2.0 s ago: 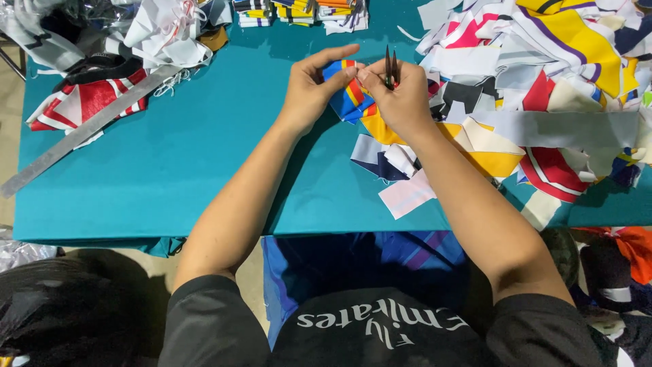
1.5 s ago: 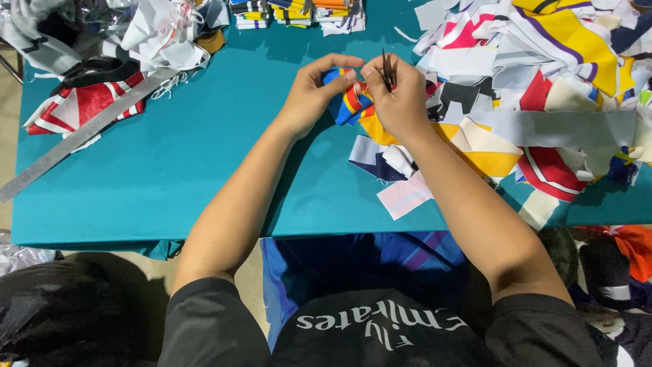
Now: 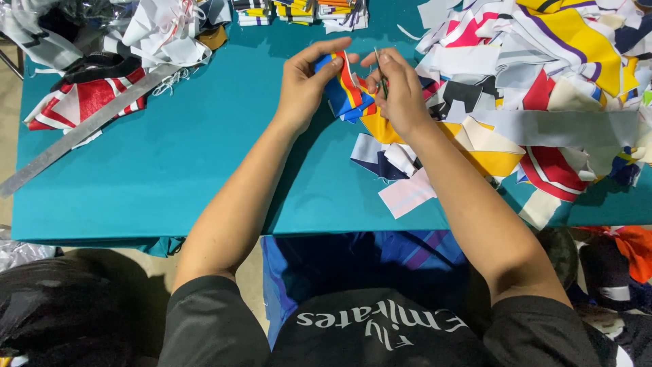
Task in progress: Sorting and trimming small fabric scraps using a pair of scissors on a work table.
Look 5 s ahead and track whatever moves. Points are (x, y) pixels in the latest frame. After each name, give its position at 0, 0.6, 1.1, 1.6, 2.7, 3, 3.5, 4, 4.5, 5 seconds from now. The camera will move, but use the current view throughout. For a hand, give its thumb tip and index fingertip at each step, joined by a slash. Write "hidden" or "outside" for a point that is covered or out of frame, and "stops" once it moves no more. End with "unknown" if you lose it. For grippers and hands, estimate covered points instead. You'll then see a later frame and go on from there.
blue fabric scrap with red and yellow stripes: (339, 82) (348, 81) (355, 93) (331, 83) (339, 83) stops
small black thread snips: (381, 73) (378, 76) (384, 70) (382, 65) (372, 76) (363, 81) stops
left hand: (339, 60)/(346, 43) (338, 63)/(354, 65) (356, 72)/(375, 62) (327, 58)/(344, 50) (339, 62)/(346, 48) (333, 57)/(336, 41) (334, 55)/(337, 40) (341, 59)/(340, 40) (346, 61)/(342, 42) (346, 61)/(343, 42)
right hand: (383, 57)/(365, 67) (347, 85)/(357, 85) (357, 75)/(369, 93) (384, 63)/(366, 54) (371, 62)/(361, 59) (361, 71)/(351, 75) (363, 71)/(355, 85) (359, 75)/(352, 88) (357, 75)/(353, 82) (358, 74)/(356, 84)

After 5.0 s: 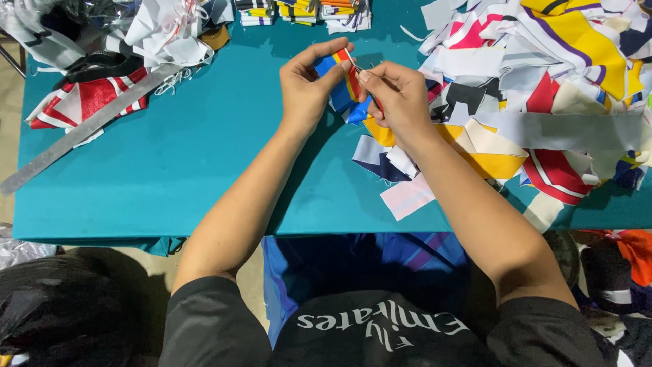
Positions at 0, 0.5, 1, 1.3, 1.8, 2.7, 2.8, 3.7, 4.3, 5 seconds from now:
left hand: (349, 62)/(346, 43) (350, 66)/(348, 42) (351, 67)/(348, 42) (351, 66)/(349, 43) (353, 70)/(349, 41) (355, 72)/(350, 41) (357, 74)/(351, 41) (359, 77)/(353, 43) (351, 65)/(349, 42) (351, 67)/(350, 43)

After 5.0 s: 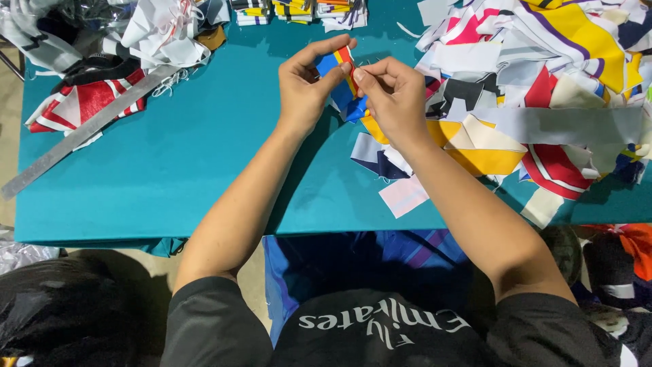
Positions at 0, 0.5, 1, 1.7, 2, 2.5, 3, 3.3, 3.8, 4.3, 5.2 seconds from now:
left hand: (348, 66)/(347, 41) (352, 68)/(351, 43) (356, 71)/(354, 42) (359, 74)/(356, 40) (355, 70)/(353, 41) (352, 66)/(349, 41) (352, 68)/(349, 41) (357, 71)/(353, 41) (352, 69)/(350, 39) (356, 71)/(353, 41) (361, 73)/(357, 41)

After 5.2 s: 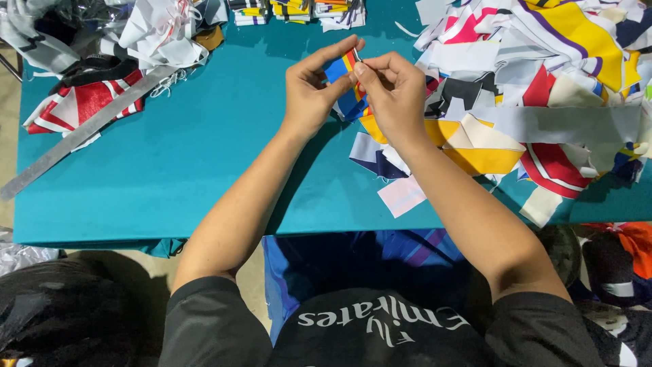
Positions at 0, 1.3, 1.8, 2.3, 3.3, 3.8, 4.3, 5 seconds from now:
left hand: (359, 74)/(355, 41) (347, 65)/(349, 48) (353, 71)/(351, 43) (359, 75)/(354, 41) (347, 62)/(353, 41) (351, 67)/(349, 40) (352, 70)/(350, 41) (353, 72)/(350, 39)

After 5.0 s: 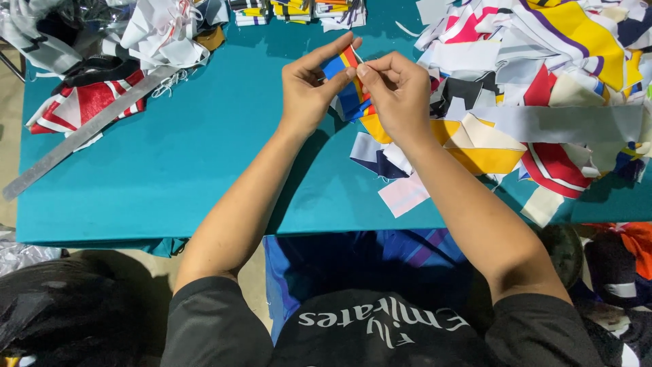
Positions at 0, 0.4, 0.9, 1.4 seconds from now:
left hand: (353, 72)/(350, 40) (357, 74)/(353, 39) (360, 77)/(355, 36) (363, 81)/(358, 38)

